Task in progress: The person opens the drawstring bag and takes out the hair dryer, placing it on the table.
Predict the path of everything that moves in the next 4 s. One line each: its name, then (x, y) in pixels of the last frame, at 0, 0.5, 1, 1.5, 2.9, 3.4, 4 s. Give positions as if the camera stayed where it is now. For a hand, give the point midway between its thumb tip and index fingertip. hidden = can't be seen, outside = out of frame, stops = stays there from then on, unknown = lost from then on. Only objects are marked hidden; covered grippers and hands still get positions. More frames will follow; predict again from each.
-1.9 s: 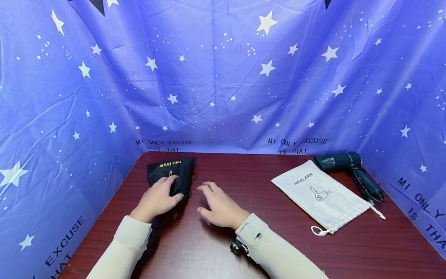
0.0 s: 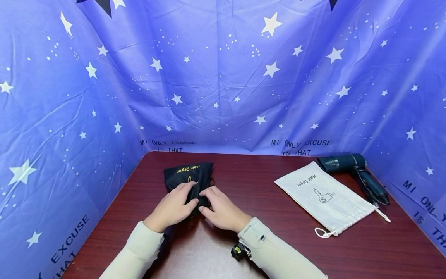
black drawstring bag: (190, 184) (197, 186) (202, 188) (210, 189) (229, 192) stops
left hand: (202, 191) (207, 195) (212, 198) (220, 204) (239, 208) (233, 217) (232, 219)
right hand: (205, 201) (212, 206) (220, 208) (229, 210) (248, 218) stops

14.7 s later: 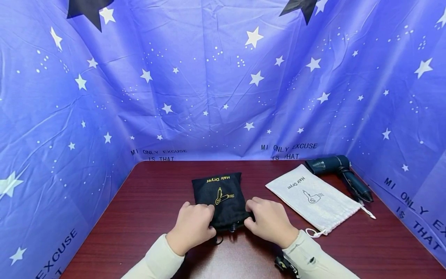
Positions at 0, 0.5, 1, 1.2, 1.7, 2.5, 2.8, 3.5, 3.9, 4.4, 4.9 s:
right hand: (256, 218) (257, 217) (258, 217) (259, 217) (258, 216) (259, 216) (259, 215) (262, 216) (262, 213) (262, 210) (263, 208)

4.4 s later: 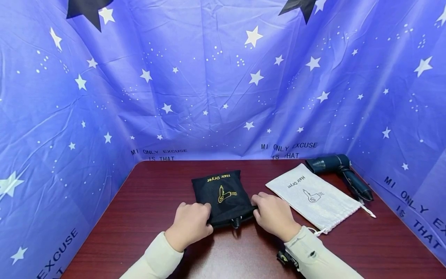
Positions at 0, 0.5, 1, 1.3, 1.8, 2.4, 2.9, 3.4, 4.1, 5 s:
white and gray hair dryer: hidden hidden (230, 223) (230, 223) (230, 223) (230, 223) (233, 221) (235, 217) (234, 214) (231, 216)
left hand: (212, 223) (212, 222) (216, 221) (212, 225) (219, 229) (217, 204) (208, 180) (208, 179) (201, 180) (199, 182)
right hand: (262, 210) (263, 207) (261, 210) (263, 211) (260, 219) (252, 223) (248, 219) (245, 216) (242, 211) (245, 205)

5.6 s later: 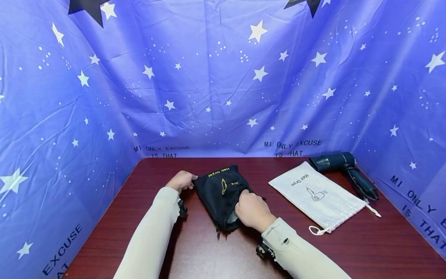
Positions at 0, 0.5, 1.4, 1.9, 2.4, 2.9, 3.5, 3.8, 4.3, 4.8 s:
white and gray hair dryer: (235, 215) (237, 211) (240, 207) (242, 205) (245, 204) (246, 203) (247, 204) stops
right hand: (248, 202) (249, 202) (253, 203) (253, 202) (254, 204) (254, 204) (255, 206) (255, 207) stops

